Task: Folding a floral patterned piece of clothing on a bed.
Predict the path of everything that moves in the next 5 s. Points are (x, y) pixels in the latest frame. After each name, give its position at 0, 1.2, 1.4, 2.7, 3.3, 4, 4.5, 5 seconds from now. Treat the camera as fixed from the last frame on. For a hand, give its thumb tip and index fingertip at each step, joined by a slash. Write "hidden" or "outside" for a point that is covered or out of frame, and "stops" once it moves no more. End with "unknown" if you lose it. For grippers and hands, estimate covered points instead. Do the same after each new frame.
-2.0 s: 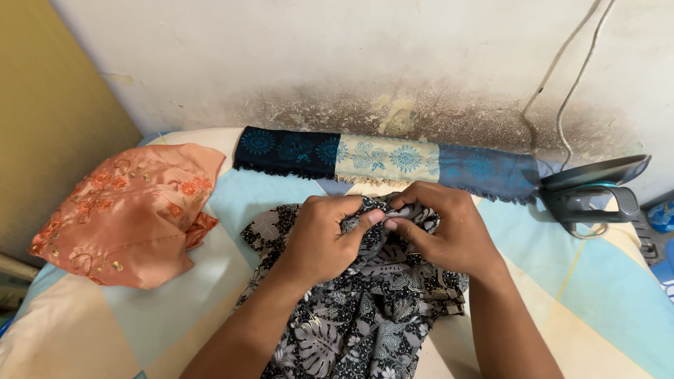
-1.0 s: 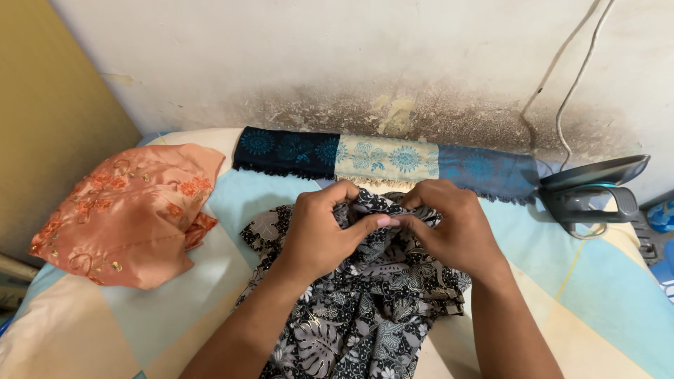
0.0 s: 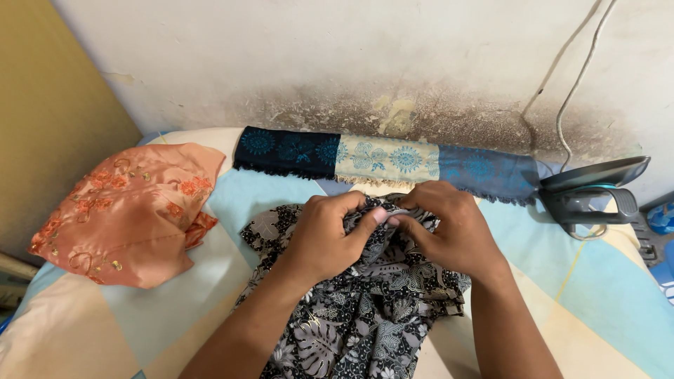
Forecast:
left hand: (382, 210)/(364, 218) (389, 216)/(371, 213) (384, 211)/(373, 208) (370, 200)/(376, 191) (374, 211)/(377, 200) (376, 212)/(379, 202) (368, 210)/(373, 196) (368, 210)/(385, 200)
right hand: (394, 222)/(404, 211) (397, 215)/(400, 195) (398, 215)/(403, 198) (405, 209)/(411, 202) (390, 216)/(407, 189) (396, 222)/(403, 196) (396, 235)/(388, 222) (394, 223)/(401, 208)

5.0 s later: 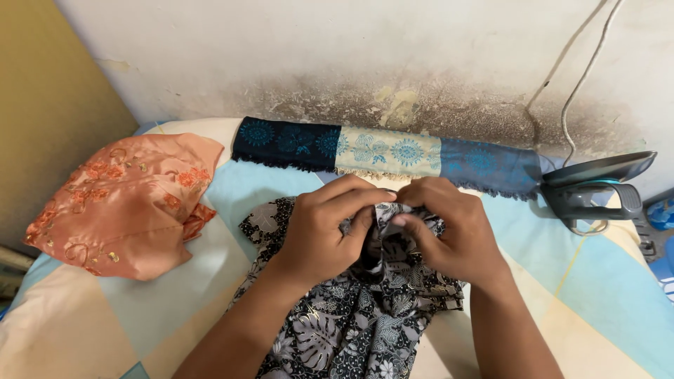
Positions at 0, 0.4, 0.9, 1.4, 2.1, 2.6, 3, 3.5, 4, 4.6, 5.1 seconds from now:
black and grey floral garment: (355, 291) (355, 291) (355, 291) (355, 290) (355, 291) (356, 292) (363, 249) (363, 261) (367, 255) (364, 241) (363, 239)
left hand: (370, 206)/(388, 196) (370, 205)/(385, 196) (371, 205)/(383, 196) (395, 218)/(376, 203) (396, 221)/(375, 209) (388, 211)/(381, 208) (265, 156)/(269, 160) (328, 180)/(286, 170) (312, 208)/(299, 167) (287, 150)/(277, 148) (268, 138)/(265, 137)
right hand: (396, 220)/(404, 204) (404, 205)/(411, 210) (393, 215)/(408, 207) (404, 204)/(417, 202) (401, 215)/(411, 205) (394, 219)/(407, 206) (555, 141)/(557, 155) (586, 143)/(583, 151) (592, 145)/(589, 153) (568, 147)/(565, 152) (570, 144)/(566, 149)

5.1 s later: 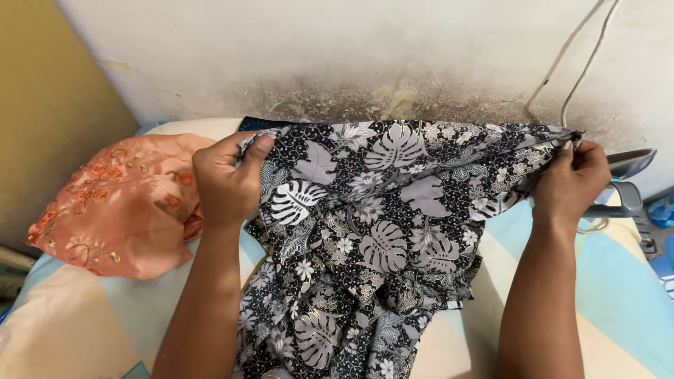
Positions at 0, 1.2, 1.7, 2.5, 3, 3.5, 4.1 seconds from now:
black and grey floral garment: (363, 238) (364, 240) (364, 241) (364, 240) (364, 238) (353, 257) (351, 259)
left hand: (269, 138)/(266, 137) (269, 136)/(264, 133) (269, 138)/(260, 127) (258, 134)/(249, 136) (255, 134)/(242, 137) (296, 151)/(284, 152) (312, 159)/(302, 157)
right hand: (567, 143)/(564, 147) (570, 141)/(567, 148) (579, 143)/(577, 150) (582, 141)/(580, 149) (578, 143)/(575, 151) (423, 212)/(423, 189) (377, 262)/(371, 253)

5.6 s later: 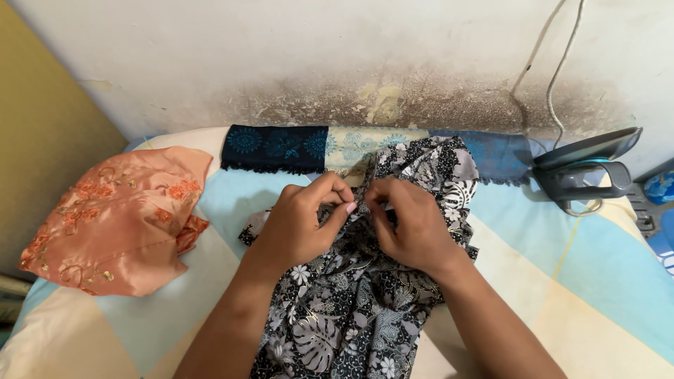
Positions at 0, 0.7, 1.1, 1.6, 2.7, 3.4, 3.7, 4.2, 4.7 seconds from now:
black and grey floral garment: (356, 276) (354, 276) (354, 277) (354, 274) (354, 276) (350, 266) (340, 258) (332, 253) (345, 244)
left hand: (351, 208)/(344, 199) (356, 215)/(346, 205) (352, 212)/(343, 198) (341, 203)/(335, 191) (366, 232)/(354, 195) (278, 164)/(277, 158) (200, 146)/(193, 140) (140, 143)/(131, 141) (182, 147)/(171, 145)
right hand: (372, 205)/(373, 193) (367, 205)/(376, 192) (367, 204)/(377, 193) (367, 205)/(370, 185) (376, 208)/(375, 193) (394, 199)/(392, 180) (419, 205)/(412, 179) (455, 196)/(451, 174) (499, 184)/(514, 157)

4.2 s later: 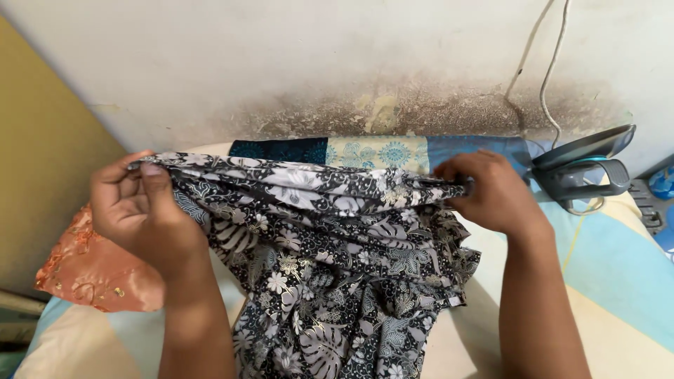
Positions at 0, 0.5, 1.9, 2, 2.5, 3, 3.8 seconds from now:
black and grey floral garment: (335, 258) (348, 249) (351, 256) (351, 258) (352, 255) (349, 251) (357, 247)
left hand: (150, 161)/(142, 160) (188, 163)/(179, 161) (248, 184)/(244, 182) (256, 184)/(251, 183) (256, 181)/(251, 180) (255, 180)/(249, 178) (261, 180)/(253, 179)
right hand: (453, 198)/(447, 177) (495, 185)/(507, 157) (448, 148)/(463, 142) (444, 156)/(455, 152) (443, 162)/(451, 154) (444, 156)/(445, 155) (433, 145)/(437, 144)

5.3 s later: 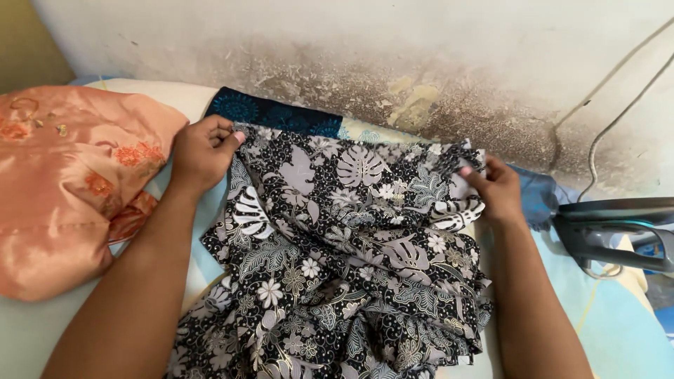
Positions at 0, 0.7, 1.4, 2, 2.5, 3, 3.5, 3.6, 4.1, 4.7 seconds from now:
left hand: (242, 136)/(235, 133) (243, 136)/(236, 133) (244, 135)/(237, 134) (249, 144)/(240, 143) (253, 147)/(241, 143) (249, 141)/(239, 139) (246, 139)/(239, 139) (246, 139)/(239, 140) (250, 141)/(240, 140) (251, 141)/(240, 139)
right hand: (463, 172)/(467, 160) (460, 170)/(461, 168) (466, 168)/(473, 168) (458, 175)/(469, 177) (458, 177)/(467, 178) (458, 178)/(467, 178) (467, 174)/(475, 174) (463, 175)/(472, 177) (459, 177)/(465, 177) (457, 178)/(464, 176)

